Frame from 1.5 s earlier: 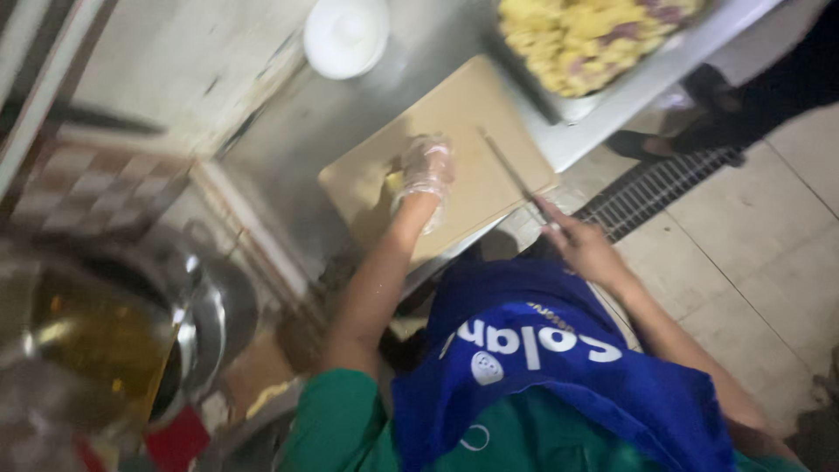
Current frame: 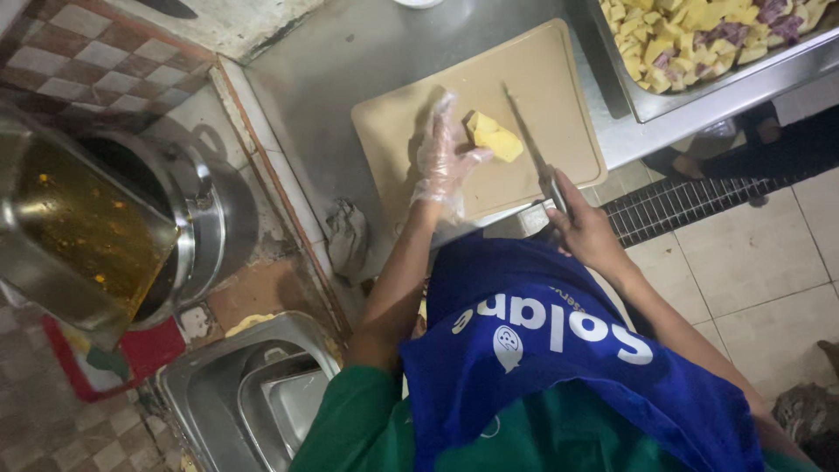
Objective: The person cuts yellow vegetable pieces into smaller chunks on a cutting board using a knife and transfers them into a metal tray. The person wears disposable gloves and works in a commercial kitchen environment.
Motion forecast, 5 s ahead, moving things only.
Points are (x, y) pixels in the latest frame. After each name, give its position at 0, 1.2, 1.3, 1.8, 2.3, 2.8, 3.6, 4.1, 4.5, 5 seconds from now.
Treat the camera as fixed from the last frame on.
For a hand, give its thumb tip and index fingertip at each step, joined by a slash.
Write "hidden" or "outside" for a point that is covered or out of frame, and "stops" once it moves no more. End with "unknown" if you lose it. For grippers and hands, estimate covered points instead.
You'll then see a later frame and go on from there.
kitchen knife: (537, 157) (539, 167) (541, 159) (520, 176) (517, 179) (512, 181) (522, 153) (505, 164) (510, 158) (504, 164)
peeled yellow vegetable piece: (496, 136) (498, 140) (495, 141) (501, 147) (501, 147) (501, 147) (490, 163) (462, 148) (483, 148) (481, 148)
left hand: (491, 152)/(454, 96) (514, 164)/(487, 105) (493, 142)/(462, 97) (515, 47)/(512, 32) (543, 93)/(551, 76) (539, 96)/(550, 79) (475, 164)/(499, 137) (449, 159)/(428, 143) (485, 166)/(458, 110) (525, 76)/(529, 38)
right hand: (548, 215)/(553, 173) (550, 226)/(558, 182) (552, 219)/(558, 176) (533, 220)/(529, 176) (535, 227)/(532, 184) (540, 234)/(529, 182) (543, 208)/(543, 170) (522, 228)/(529, 181) (535, 216)/(533, 177) (531, 211)/(519, 168)

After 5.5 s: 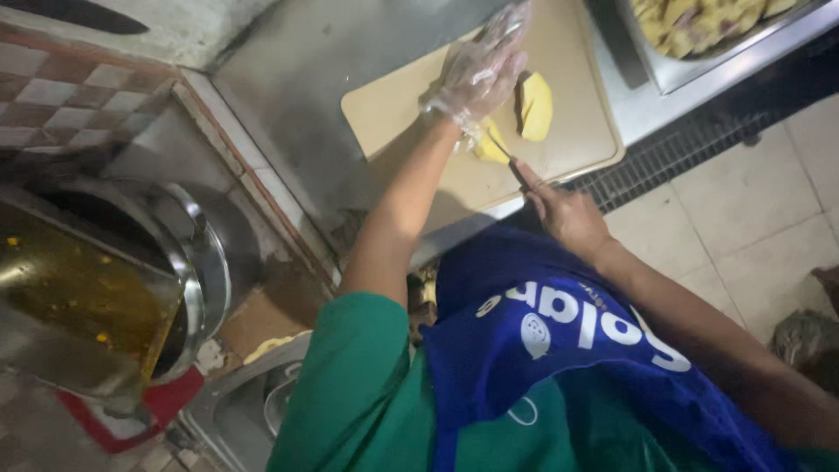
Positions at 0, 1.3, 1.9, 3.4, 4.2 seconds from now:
kitchen knife: (505, 152) (547, 143) (517, 131) (495, 148) (497, 151)
peeled yellow vegetable piece: (489, 143) (489, 143) (479, 126) (468, 127) (468, 127)
left hand: (524, 52)/(532, 11) (478, 119)/(468, 39) (496, 139)/(466, 96) (507, 51)/(513, 12) (481, 31)/(488, 26)
right hand: (528, 195)/(519, 158) (568, 198)/(564, 155) (541, 185)/(538, 142) (520, 198)/(507, 155) (524, 191)/(508, 152)

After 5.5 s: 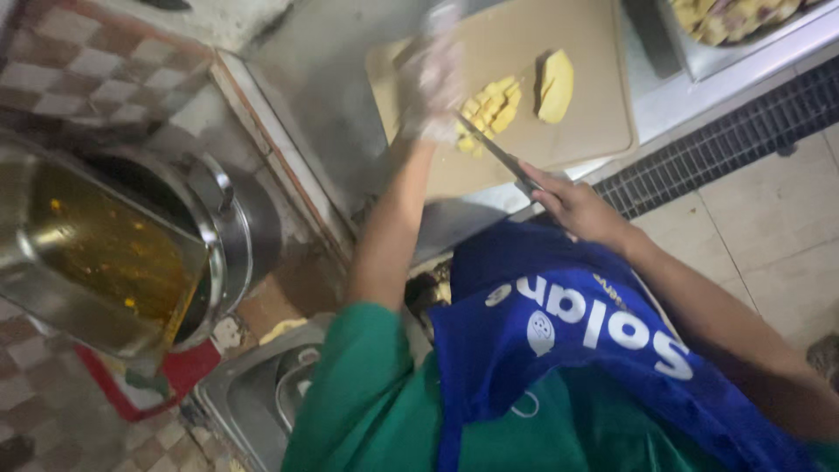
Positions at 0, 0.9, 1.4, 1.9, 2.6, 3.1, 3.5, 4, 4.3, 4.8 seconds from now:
kitchen knife: (498, 152) (513, 160) (702, 88) (607, 167) (514, 162) (700, 112) (621, 146) (546, 111) (547, 124) (532, 132)
peeled yellow vegetable piece: (488, 111) (485, 95) hidden hidden hidden hidden hidden hidden hidden hidden
yellow vegetable half: (556, 87) (556, 87) (556, 87) (556, 87) (556, 87) (556, 87) (555, 46) (507, 68) (509, 107) (514, 117)
left hand: (459, 58)/(447, 18) (491, 82)/(484, 70) outside outside (474, 127)/(467, 108) outside (530, 43)/outside (512, 92)/(494, 19) (516, 125)/(477, 77) (519, 4)/outside
right hand: (536, 198)/(523, 162) (537, 193)/(530, 162) (686, 155)/(705, 111) (631, 232)/(629, 191) (555, 200)/(537, 169) (700, 190)/(714, 143) (625, 217)/(638, 165) (564, 171)/(564, 123) (577, 180)/(571, 140) (569, 186)/(555, 136)

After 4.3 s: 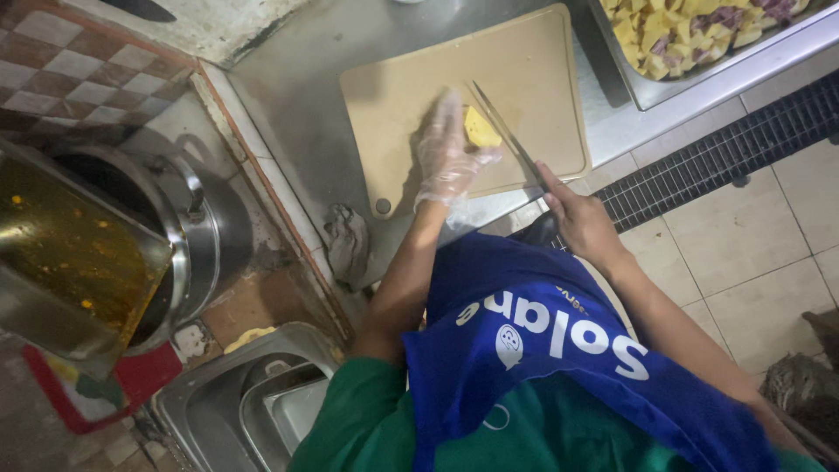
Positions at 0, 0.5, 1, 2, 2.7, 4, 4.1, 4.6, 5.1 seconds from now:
kitchen knife: (516, 146) (502, 152) (502, 153) (543, 149) (507, 136) (485, 159) (486, 165) (478, 172) (472, 169)
left hand: (489, 145)/(453, 99) (491, 34)/(512, 10) (507, 46)/(514, 19) (434, 143)/(470, 85) (471, 159)/(459, 106) (510, 81)/(523, 40) (506, 91)/(517, 47) (502, 88)/(517, 51) (502, 84)/(515, 50)
right hand: (544, 199)/(539, 161) (536, 203)/(522, 156) (530, 199)/(521, 158) (563, 210)/(565, 169) (526, 187)/(525, 147) (514, 215)/(503, 170) (507, 212)/(501, 170) (500, 226)/(494, 180) (501, 220)/(496, 181)

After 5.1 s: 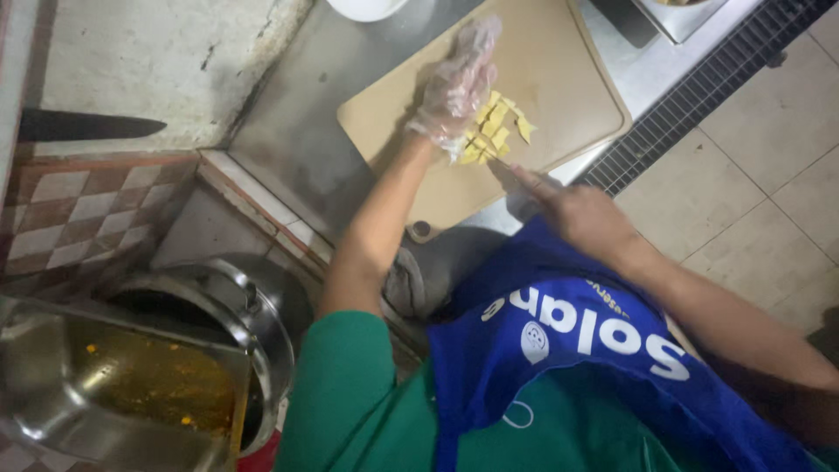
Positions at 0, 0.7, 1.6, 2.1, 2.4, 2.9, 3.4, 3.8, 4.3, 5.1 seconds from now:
kitchen knife: (493, 160) (489, 163) (511, 153) (559, 118) (526, 145) outside (626, 108) (537, 138) (546, 121) (546, 146)
yellow vegetable half: (493, 130) (493, 130) (493, 130) (510, 101) (491, 102) hidden hidden hidden hidden hidden
left hand: (495, 62)/(499, 23) (493, 66)/(505, 27) (406, 90)/(391, 53) (525, 96)/(518, 81) (491, 81)/(488, 79) outside outside (492, 153)/(480, 104) (505, 96)/(501, 67) (470, 155)/(462, 124)
right hand: (542, 203)/(524, 164) (526, 207)/(510, 166) (554, 196)/(538, 161) (590, 172)/(581, 134) (550, 167)/(535, 136) (718, 19)/outside (671, 170)/(658, 131) (582, 173)/(564, 143) (586, 159)/(568, 124) (592, 185)/(574, 152)

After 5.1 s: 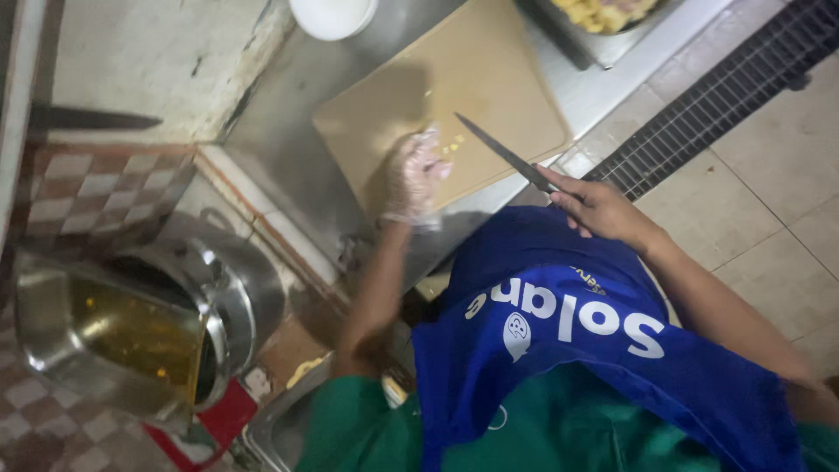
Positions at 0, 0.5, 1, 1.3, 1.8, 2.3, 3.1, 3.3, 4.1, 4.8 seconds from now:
kitchen knife: (511, 159) (594, 91) (750, 194) (755, 171) (533, 130) (491, 149) (487, 160) (487, 159) (484, 156) (485, 139)
peeled yellow vegetable wedge: hidden hidden hidden outside (456, 130) (457, 140) (464, 150) (464, 150) (464, 150) (441, 143)
left hand: (448, 163)/(440, 133) outside outside outside (436, 146)/(440, 105) (487, 151)/(427, 115) (477, 63)/(450, 22) (481, 65)/(468, 29) (468, 66)/(462, 31) (466, 166)/(437, 129)
right hand: (553, 199)/(539, 166) (618, 164)/(624, 114) (727, 265)/(752, 231) (735, 244)/(763, 203) (572, 191)/(564, 140) (534, 199)/(520, 156) (519, 195)/(494, 157) (521, 199)/(497, 159) (518, 193)/(501, 159) (521, 187)/(512, 148)

